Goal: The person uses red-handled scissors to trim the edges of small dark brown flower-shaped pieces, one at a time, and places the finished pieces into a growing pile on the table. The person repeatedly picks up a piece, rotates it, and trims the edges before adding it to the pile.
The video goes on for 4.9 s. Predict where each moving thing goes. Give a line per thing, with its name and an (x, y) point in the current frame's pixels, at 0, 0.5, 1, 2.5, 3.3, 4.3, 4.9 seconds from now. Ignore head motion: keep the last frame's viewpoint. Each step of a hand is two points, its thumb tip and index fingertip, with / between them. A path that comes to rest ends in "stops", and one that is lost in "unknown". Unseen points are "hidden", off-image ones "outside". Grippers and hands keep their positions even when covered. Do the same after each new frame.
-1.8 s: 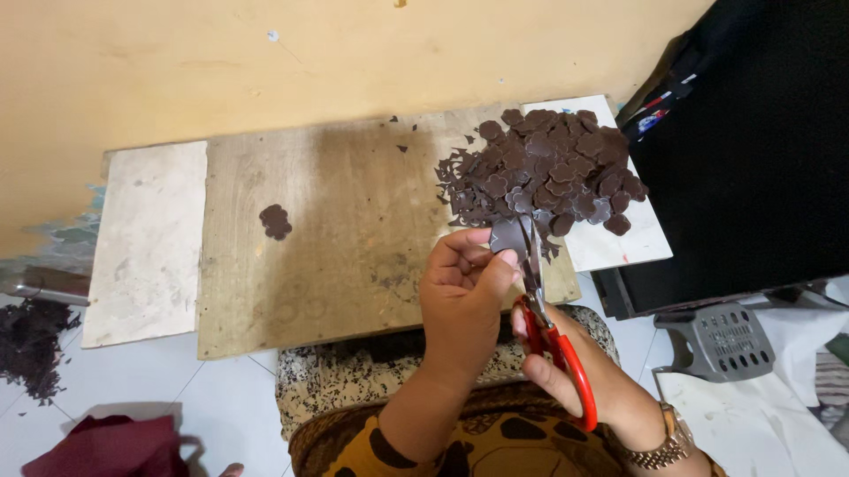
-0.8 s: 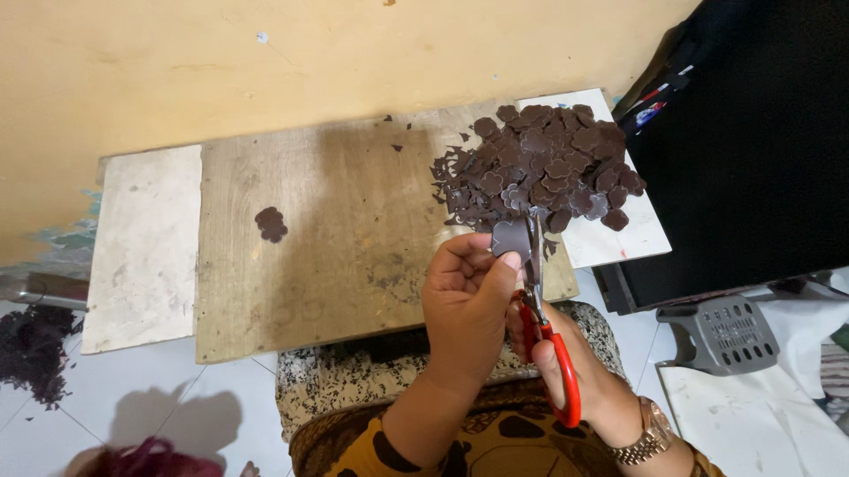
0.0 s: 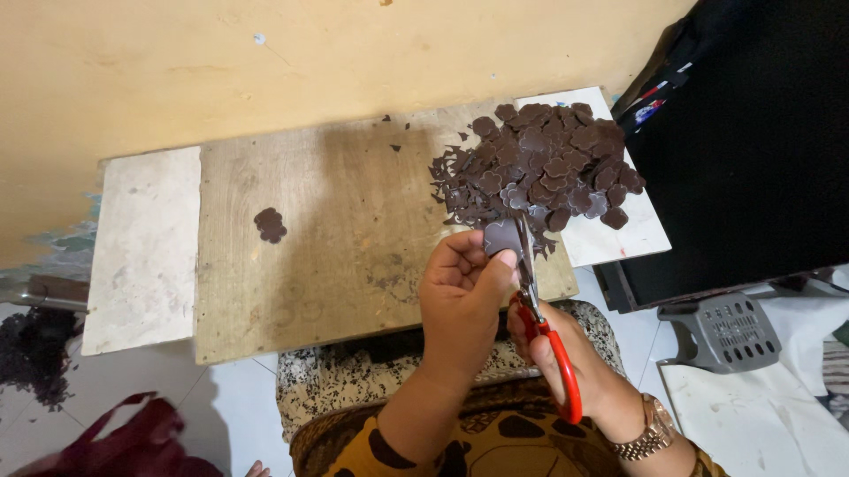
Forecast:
dark brown flower-shaped piece: (501, 238) (500, 243) (496, 242) (500, 246) (507, 255) (502, 260) (500, 260)
left hand: (507, 260)/(490, 239) (503, 263)/(492, 243) (502, 256)/(489, 241) (506, 260)/(496, 247) (512, 270)/(507, 262) (512, 276)/(496, 259) (510, 275)/(497, 261)
right hand: (547, 338)/(519, 342) (548, 344)/(523, 343) (546, 348)/(521, 344) (544, 341)/(512, 334) (557, 351)/(518, 338) (559, 362)/(507, 273) (557, 353)/(502, 279)

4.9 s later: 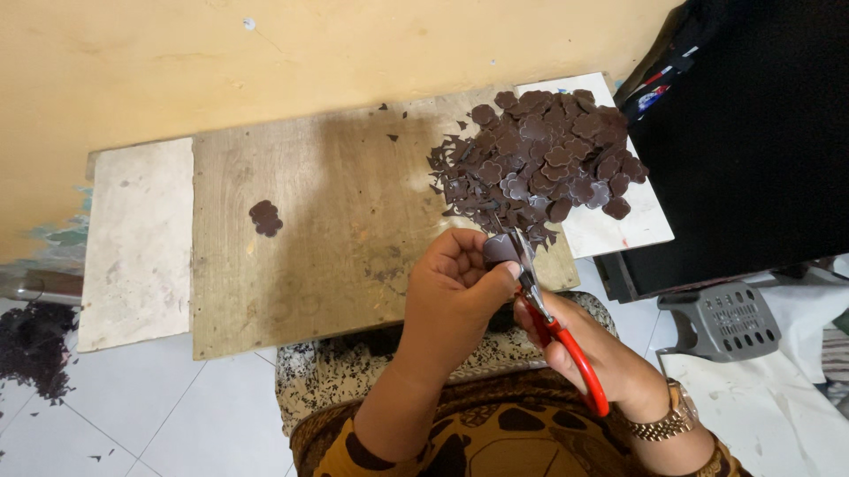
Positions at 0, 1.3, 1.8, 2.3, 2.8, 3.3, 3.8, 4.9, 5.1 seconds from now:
dark brown flower-shaped piece: (500, 252) (517, 266) (519, 273) (525, 270) (524, 269) (525, 266) (525, 269) (525, 277) (526, 276)
left hand: (511, 268)/(497, 253) (517, 275)/(512, 269) (515, 277)/(512, 269) (519, 271)/(512, 269) (521, 272)/(516, 270) (521, 269)/(516, 267) (526, 274)/(519, 266) (523, 280)/(518, 276) (522, 277)/(523, 274)
right hand: (559, 346)/(502, 271) (572, 352)/(513, 325) (572, 352)/(513, 325) (564, 347)/(522, 330) (554, 347)/(513, 320) (556, 338)/(516, 325) (564, 351)/(511, 312) (563, 362)/(506, 301) (568, 359)/(513, 316)

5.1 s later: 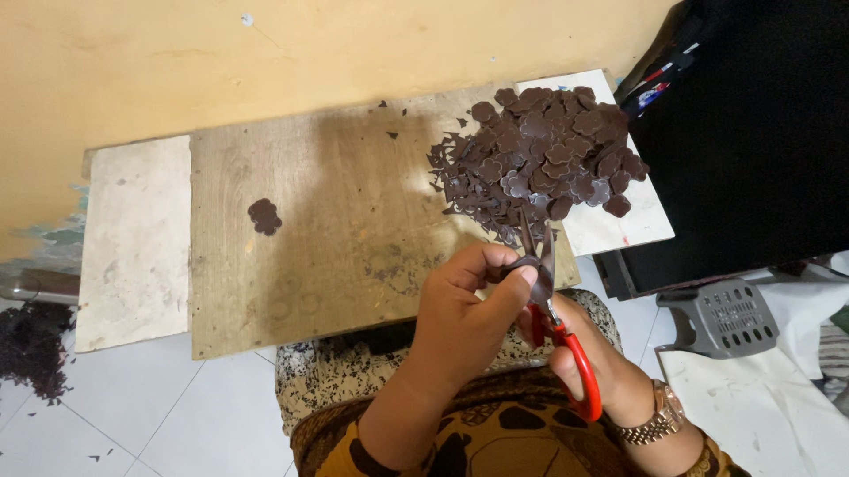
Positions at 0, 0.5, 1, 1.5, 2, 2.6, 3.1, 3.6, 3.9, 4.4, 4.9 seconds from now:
dark brown flower-shaped piece: (528, 274) (524, 274) (524, 271) (520, 273) (515, 269) (511, 265) (506, 261) (501, 260) (499, 252) (506, 258) (505, 257)
left hand: (524, 275)/(525, 272) (525, 277)/(518, 267) (526, 275)/(520, 269) (518, 272)/(515, 268) (513, 270)/(514, 267) (509, 264)/(510, 266) (509, 259)/(511, 259) (505, 259)/(506, 257) (504, 255)/(504, 252) (508, 260)/(510, 263) (513, 259)/(513, 258)
right hand: (571, 357)/(514, 314) (581, 359)/(511, 293) (573, 362)/(506, 296) (564, 355)/(523, 326) (562, 350)/(527, 330) (559, 354)/(525, 331) (554, 338)/(530, 333) (554, 327)/(540, 334) (554, 327)/(540, 334) (557, 340)/(530, 330) (553, 330)/(535, 332)

